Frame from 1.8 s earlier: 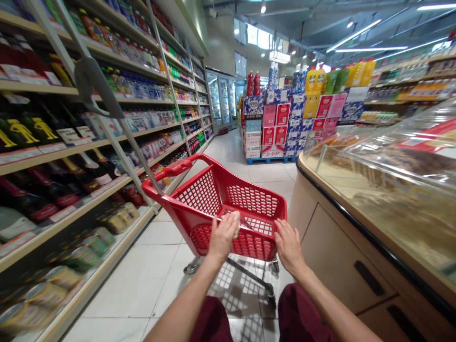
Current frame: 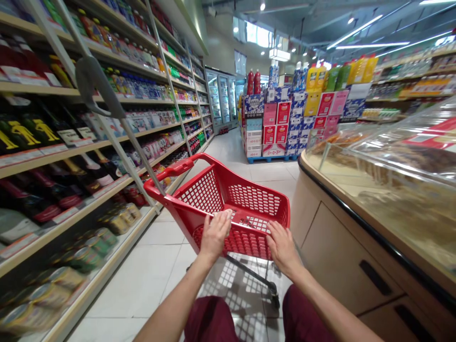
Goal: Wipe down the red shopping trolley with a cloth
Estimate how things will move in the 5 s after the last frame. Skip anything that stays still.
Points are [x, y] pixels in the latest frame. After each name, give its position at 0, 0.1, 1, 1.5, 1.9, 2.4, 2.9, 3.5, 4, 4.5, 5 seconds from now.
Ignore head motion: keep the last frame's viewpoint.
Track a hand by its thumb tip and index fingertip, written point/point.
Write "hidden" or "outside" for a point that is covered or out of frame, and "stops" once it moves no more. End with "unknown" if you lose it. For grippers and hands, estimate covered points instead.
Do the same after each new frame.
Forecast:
red shopping trolley: [224, 215] [224, 214] [224, 213] [225, 214] [224, 214] [223, 215] [224, 214] [222, 213] [222, 213] [229, 214] [242, 213]
small off-white cloth: [224, 218] [234, 219] [268, 231] [255, 227] [234, 221] [216, 213] [276, 234] [223, 215] [208, 212] [200, 204] [222, 210]
left hand: [220, 224]/[227, 215] [230, 227]/[237, 218] [271, 243]/[276, 235] [254, 240]/[259, 231] [228, 228]/[233, 220] [215, 222]/[222, 213] [277, 247]/[283, 239] [230, 225]/[236, 216] [220, 222]/[225, 213] [203, 217]/[211, 206] [218, 217]/[226, 209]
right hand: [271, 235]/[267, 224] [272, 234]/[268, 223] [281, 232]/[277, 220] [276, 233]/[272, 222] [271, 235]/[267, 224] [272, 235]/[269, 224] [291, 234]/[287, 222] [283, 236]/[279, 225] [271, 240]/[266, 230] [288, 235]/[281, 230] [302, 224]/[296, 223]

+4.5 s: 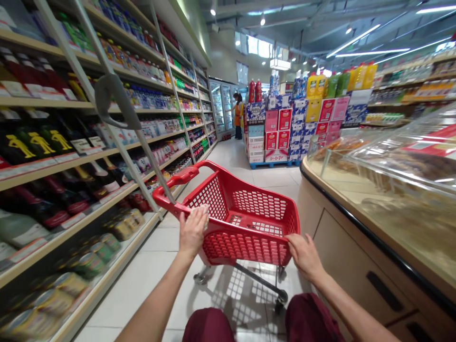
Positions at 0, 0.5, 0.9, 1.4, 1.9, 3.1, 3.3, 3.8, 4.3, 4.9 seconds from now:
red shopping trolley: [231, 221] [243, 221] [246, 218] [243, 214] [238, 216] [241, 226] [245, 230] [242, 221] [242, 221] [240, 214]
small off-white cloth: [202, 212] [223, 218] [217, 210] [222, 209] [152, 123] [207, 216] [223, 243] [222, 228] [216, 222] [226, 211]
left hand: [205, 224]/[212, 214] [219, 225]/[227, 217] [209, 218]/[214, 199] [206, 217]/[204, 193] [183, 208]/[193, 203] [184, 218]/[194, 213] [184, 217]/[195, 213] [221, 242]/[223, 238] [203, 235]/[211, 230] [202, 216]/[211, 206]
right hand: [290, 244]/[283, 239] [304, 232]/[299, 231] [285, 224]/[282, 215] [220, 205]/[218, 200] [160, 142]/[146, 135] [202, 239]/[193, 235] [211, 255]/[204, 254] [229, 230]/[221, 216] [221, 231]/[210, 223] [229, 230]/[221, 225]

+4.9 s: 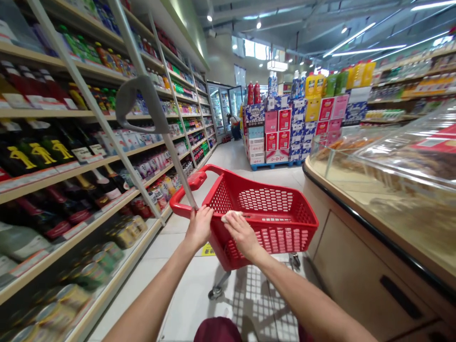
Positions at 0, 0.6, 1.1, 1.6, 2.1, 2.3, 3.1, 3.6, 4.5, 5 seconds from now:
red shopping trolley: [247, 221] [256, 225] [260, 222] [260, 224] [262, 226] [260, 227] [258, 232] [257, 234] [251, 232] [254, 233]
small off-white cloth: [230, 218] [276, 244] [293, 229] [318, 243] [324, 249] [307, 232] [277, 239] [266, 252] [224, 223] [210, 246]
left hand: [206, 223]/[215, 212] [245, 241]/[248, 222] [243, 242]/[249, 224] [246, 243]/[251, 225] [247, 244]/[253, 225] [248, 245]/[253, 226] [230, 242]/[234, 222] [220, 244]/[227, 224] [180, 237]/[183, 215] [177, 243]/[186, 220]
right hand: [234, 237]/[226, 232] [278, 253]/[266, 245] [297, 252]/[287, 240] [321, 259]/[311, 245] [329, 261]/[316, 245] [313, 257]/[301, 244] [281, 258]/[269, 248] [265, 261]/[253, 252] [229, 251]/[219, 242] [205, 260]/[197, 255]

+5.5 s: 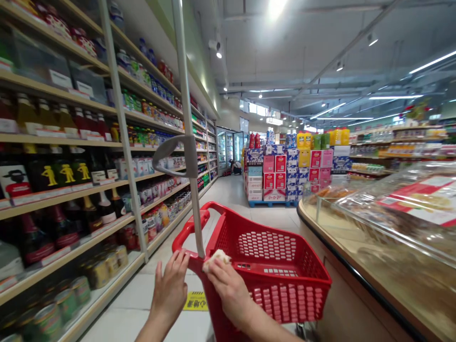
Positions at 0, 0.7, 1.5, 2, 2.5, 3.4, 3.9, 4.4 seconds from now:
small off-white cloth: [217, 259] [252, 263] [318, 271] [299, 268] [301, 266] [314, 266] [298, 267] [316, 263]
left hand: [174, 283]/[189, 258] [235, 287]/[238, 263] [232, 287]/[237, 263] [234, 287]/[237, 262] [234, 287]/[239, 262] [240, 289]/[241, 262] [236, 287]/[241, 262] [238, 286]/[242, 261]
right hand: [218, 281]/[208, 270] [260, 282]/[248, 264] [318, 290]/[304, 265] [314, 290]/[297, 266] [312, 291]/[295, 267] [315, 287]/[301, 261] [314, 290]/[295, 265] [318, 283]/[302, 264]

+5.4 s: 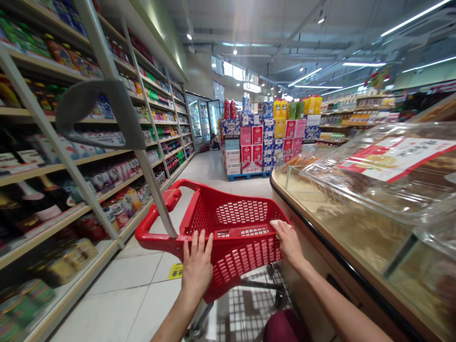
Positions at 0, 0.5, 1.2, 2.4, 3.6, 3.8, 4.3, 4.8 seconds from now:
small off-white cloth: [279, 224] [272, 228] [269, 226] [238, 231] [245, 228] [261, 226] [235, 230] [255, 224]
right hand: [281, 239]/[268, 225] [279, 240]/[266, 225] [273, 239]/[262, 226] [251, 244]/[239, 230] [256, 241]/[245, 228] [261, 239]/[250, 224] [247, 245]/[235, 231] [261, 239]/[248, 226]

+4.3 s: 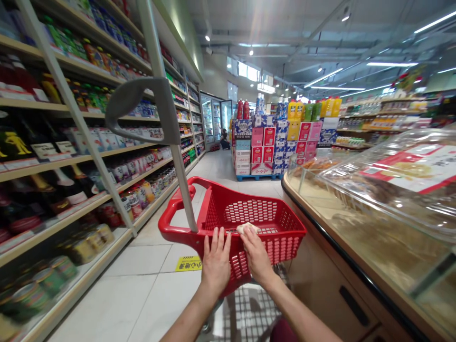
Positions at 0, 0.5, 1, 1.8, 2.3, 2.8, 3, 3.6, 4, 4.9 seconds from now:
small off-white cloth: [247, 229] [267, 226] [281, 227] [275, 229] [274, 231] [297, 229] [276, 229] [279, 228] [274, 226] [251, 228]
left hand: [228, 257]/[230, 234] [227, 257]/[230, 234] [226, 257]/[228, 234] [223, 257]/[225, 234] [221, 258]/[224, 234] [221, 257]/[223, 235] [222, 257]/[223, 234] [223, 258]/[226, 234] [226, 257]/[229, 234] [184, 237]/[186, 223]
right hand: [259, 245]/[248, 230] [273, 241]/[260, 226] [280, 241]/[269, 225] [283, 242]/[271, 228] [286, 245]/[272, 231] [295, 243]/[283, 227] [289, 245]/[276, 229] [281, 243]/[269, 226] [277, 242]/[265, 224] [259, 243]/[251, 228]

